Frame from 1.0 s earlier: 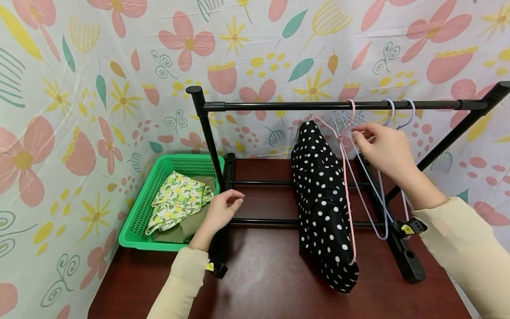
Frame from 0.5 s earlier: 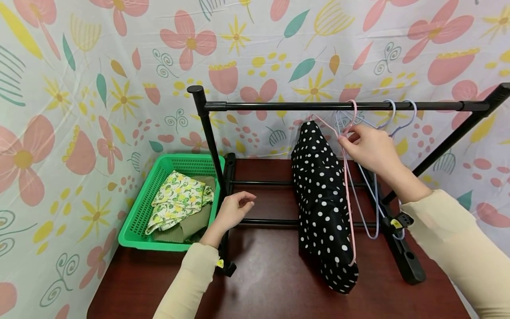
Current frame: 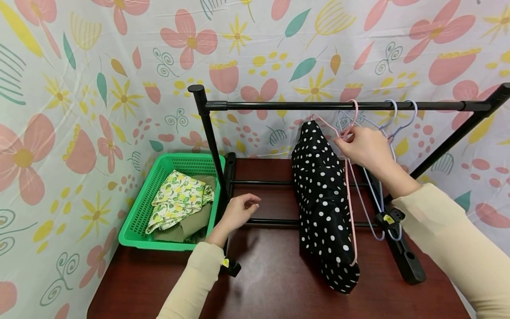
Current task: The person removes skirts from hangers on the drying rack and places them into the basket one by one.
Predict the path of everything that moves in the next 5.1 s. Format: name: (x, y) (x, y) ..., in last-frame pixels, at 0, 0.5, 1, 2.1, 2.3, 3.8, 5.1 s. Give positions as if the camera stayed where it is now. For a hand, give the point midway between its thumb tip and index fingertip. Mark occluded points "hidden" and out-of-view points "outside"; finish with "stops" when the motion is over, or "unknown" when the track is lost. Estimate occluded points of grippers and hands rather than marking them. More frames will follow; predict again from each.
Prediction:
black polka-dot skirt: (324, 206) (324, 206) (325, 205) (326, 202) (324, 202) (305, 202) (300, 199)
left hand: (268, 203) (271, 205) (272, 205) (275, 203) (277, 201) (287, 195) (276, 194)
right hand: (349, 139) (347, 138) (348, 138) (350, 139) (350, 139) (324, 136) (327, 136)

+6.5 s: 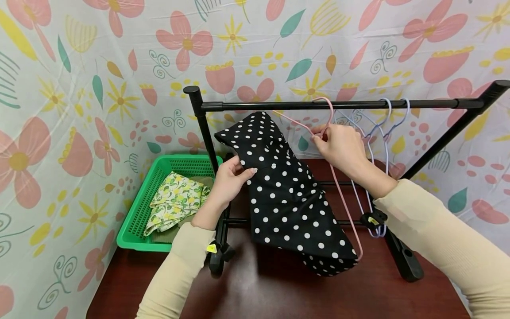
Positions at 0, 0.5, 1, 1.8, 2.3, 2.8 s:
black polka-dot skirt: (282, 191) (279, 187) (277, 182) stops
pink wire hanger: (331, 165) (333, 165) (334, 164) (341, 165) stops
left hand: (264, 165) (258, 161) (247, 158) (223, 159) (214, 160) (209, 150)
right hand: (325, 142) (332, 140) (328, 138) (337, 139) (335, 136) (334, 131)

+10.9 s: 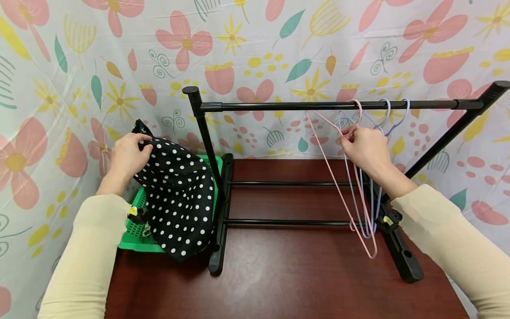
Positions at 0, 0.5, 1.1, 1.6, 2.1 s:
left hand: (158, 142) (174, 163) (185, 189) (194, 204) (194, 207)

